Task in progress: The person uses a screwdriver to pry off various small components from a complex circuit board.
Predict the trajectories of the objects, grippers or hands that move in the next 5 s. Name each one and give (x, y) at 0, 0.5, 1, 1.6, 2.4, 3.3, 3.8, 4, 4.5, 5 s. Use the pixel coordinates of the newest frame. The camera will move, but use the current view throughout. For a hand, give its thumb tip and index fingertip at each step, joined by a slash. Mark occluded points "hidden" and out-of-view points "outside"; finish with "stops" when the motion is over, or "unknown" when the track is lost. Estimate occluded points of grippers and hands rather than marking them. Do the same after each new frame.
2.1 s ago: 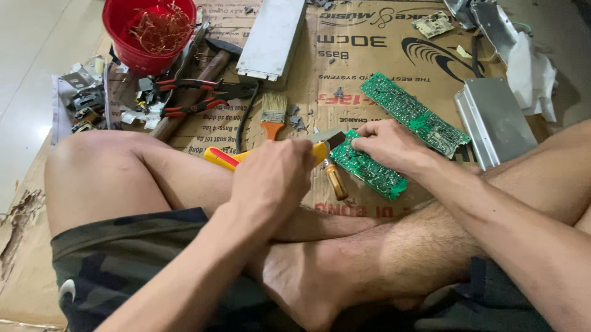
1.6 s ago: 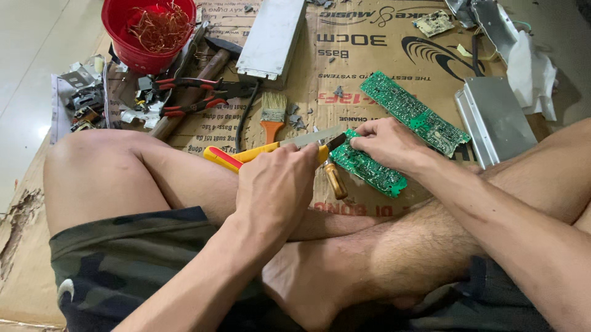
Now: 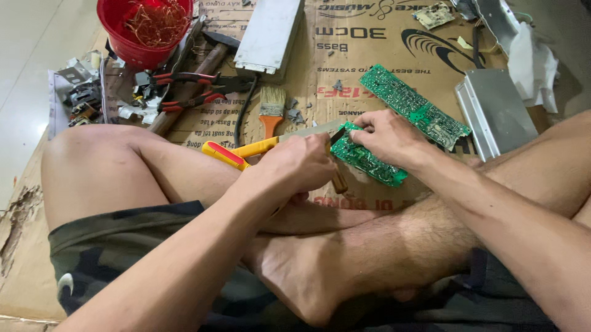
yellow and black utility knife: (329, 145) (328, 143) (328, 141) (314, 162) (294, 191) (294, 195) (293, 197) (296, 195) (298, 195) (300, 185)
left hand: (337, 162)/(325, 151) (337, 154)/(333, 153) (325, 164)/(322, 156) (323, 152)/(323, 156) (332, 166)/(326, 155) (336, 161)/(331, 161) (331, 172)/(325, 160) (330, 169)/(325, 161) (328, 163)/(322, 157) (335, 160)/(329, 168)
right hand: (354, 136)/(353, 129) (353, 131)/(351, 128) (349, 138)/(349, 136) (355, 139)/(345, 137) (357, 128)/(358, 122) (356, 128)/(355, 124) (351, 140)/(360, 133) (351, 140)/(361, 134) (349, 141)/(359, 136) (342, 140)/(356, 132)

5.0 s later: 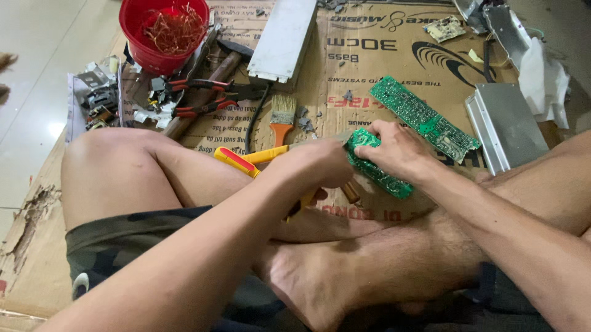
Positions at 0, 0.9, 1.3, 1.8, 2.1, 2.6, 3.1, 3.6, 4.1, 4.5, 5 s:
yellow and black utility knife: (308, 194) (301, 168) (300, 170) (300, 169) (301, 172) (329, 157) (328, 156) (327, 157) (331, 157) (297, 205) (301, 200)
short green and beige circuit board: (377, 166) (347, 153) (345, 155) (345, 153) (357, 160) (370, 163) stops
left hand: (344, 170)/(338, 177) (328, 151)/(324, 137) (328, 152)/(325, 139) (330, 152)/(327, 137) (324, 150)/(321, 145) (323, 171)/(315, 172) (323, 169)/(314, 169) (328, 165)/(317, 164) (326, 167)/(318, 176) (334, 171)/(321, 178) (334, 167)/(319, 171)
right hand: (352, 150)/(365, 142) (346, 152)/(345, 142) (343, 156)/(330, 142) (352, 149)/(336, 130) (340, 159)/(344, 139) (350, 167)/(358, 141) (353, 160)/(357, 135) (351, 162)/(355, 137) (348, 165)/(354, 142) stops

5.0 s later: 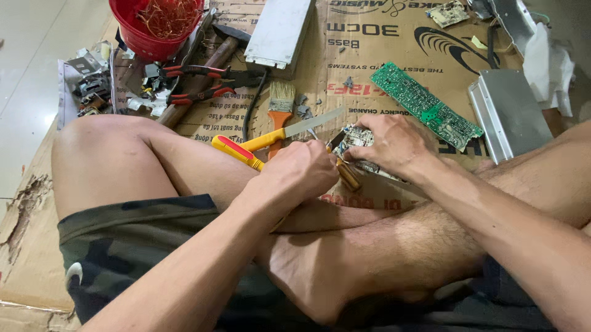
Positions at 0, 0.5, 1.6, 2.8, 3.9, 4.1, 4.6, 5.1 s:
yellow and black utility knife: (300, 189) (329, 147) (327, 142) (312, 137) (308, 186) (307, 182) (316, 183) (325, 185)
left hand: (333, 154)/(318, 160) (332, 154)/(317, 159) (314, 154)/(311, 149) (317, 139)/(306, 142) (336, 157)/(334, 172) (338, 152)/(339, 168) (341, 151)/(341, 170) (347, 151)/(349, 168)
right hand: (344, 154)/(357, 131) (349, 154)/(356, 133) (353, 152)/(359, 137) (354, 141)/(365, 119) (356, 157)/(366, 138) stops

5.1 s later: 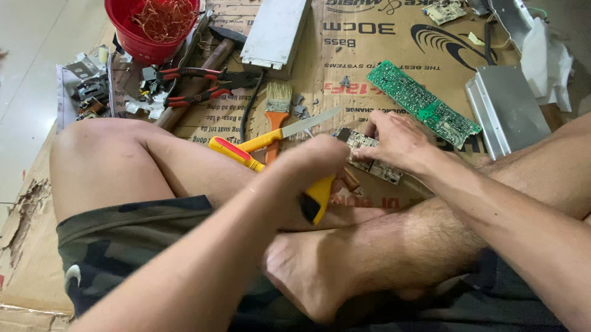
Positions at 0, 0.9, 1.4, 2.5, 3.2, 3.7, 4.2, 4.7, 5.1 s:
yellow and black utility knife: (322, 184) (312, 185) hidden (320, 189) (317, 209) (316, 201) (318, 198) (318, 201) (313, 184)
short green and beige circuit board: (368, 155) (369, 155) (372, 157) (374, 157) (362, 153) (358, 135) (356, 130) (358, 132) (362, 140)
left hand: (344, 151)/(346, 167) (349, 155)/(335, 168) (347, 160)/(329, 160) (362, 158)/(341, 164) (347, 169)/(334, 176) (346, 159)/(335, 172) (348, 161)/(338, 180) (355, 162)/(337, 179) (357, 164)/(343, 177)
right hand: (354, 155)/(366, 139) (355, 155)/(368, 139) (355, 155)/(369, 138) (358, 153)/(376, 138) (374, 180)/(387, 146) (378, 144)/(376, 150) (350, 152)/(363, 149) (360, 155)/(356, 153) (382, 146)/(378, 147)

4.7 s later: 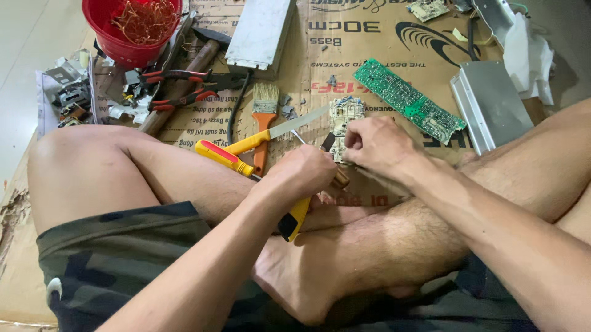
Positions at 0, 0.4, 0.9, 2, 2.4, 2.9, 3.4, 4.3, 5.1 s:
yellow and black utility knife: (301, 201) (297, 185) (294, 167) (287, 135) (290, 123) (276, 142) stops
short green and beige circuit board: (346, 130) (351, 138) (344, 136) (345, 147) stops
long green and beige circuit board: (409, 101) (409, 101) (409, 101) (409, 101) (392, 102) (390, 91) (354, 117) (343, 137) (343, 129)
small amber-handled screwdriver: (330, 169) (330, 169) (330, 169) (330, 169) (330, 169) hidden hidden hidden (330, 149)
left hand: (342, 160)/(325, 177) (344, 162)/(331, 175) (307, 130)/(301, 149) (288, 129)/(282, 115) (295, 152)/(293, 118) (333, 167)/(316, 173) (304, 159)/(310, 153) (325, 182)/(324, 181) (327, 170)/(321, 165)
right hand: (349, 153)/(344, 151) (370, 144)/(366, 144) (346, 159)/(365, 149) (392, 122)/(412, 95) (392, 134)/(394, 104) (398, 119)/(398, 110) (362, 120)/(366, 113) (356, 140)/(364, 134) (348, 152)/(366, 125)

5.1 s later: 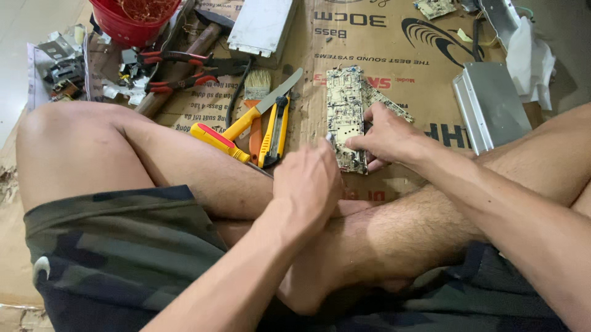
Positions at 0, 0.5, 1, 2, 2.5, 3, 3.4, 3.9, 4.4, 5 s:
long green and beige circuit board: (346, 119) (345, 120) (334, 130) (327, 114) stops
left hand: (325, 162)/(319, 157) (327, 161)/(327, 143) (321, 139)/(325, 140) (321, 161)/(329, 158) (332, 148)/(329, 150) (324, 141)/(331, 140) (329, 144)/(337, 139) (322, 160)/(329, 150) (321, 161)/(325, 153) (297, 142)/(307, 139)
right hand: (347, 145)/(366, 119) (350, 145)/(366, 121) (348, 151)/(350, 128) (349, 160)/(345, 130) (366, 137)/(350, 136) (351, 151)/(347, 132) (356, 138)/(349, 135) (359, 142)/(350, 136) (358, 138)/(350, 132) (341, 145)/(337, 126)

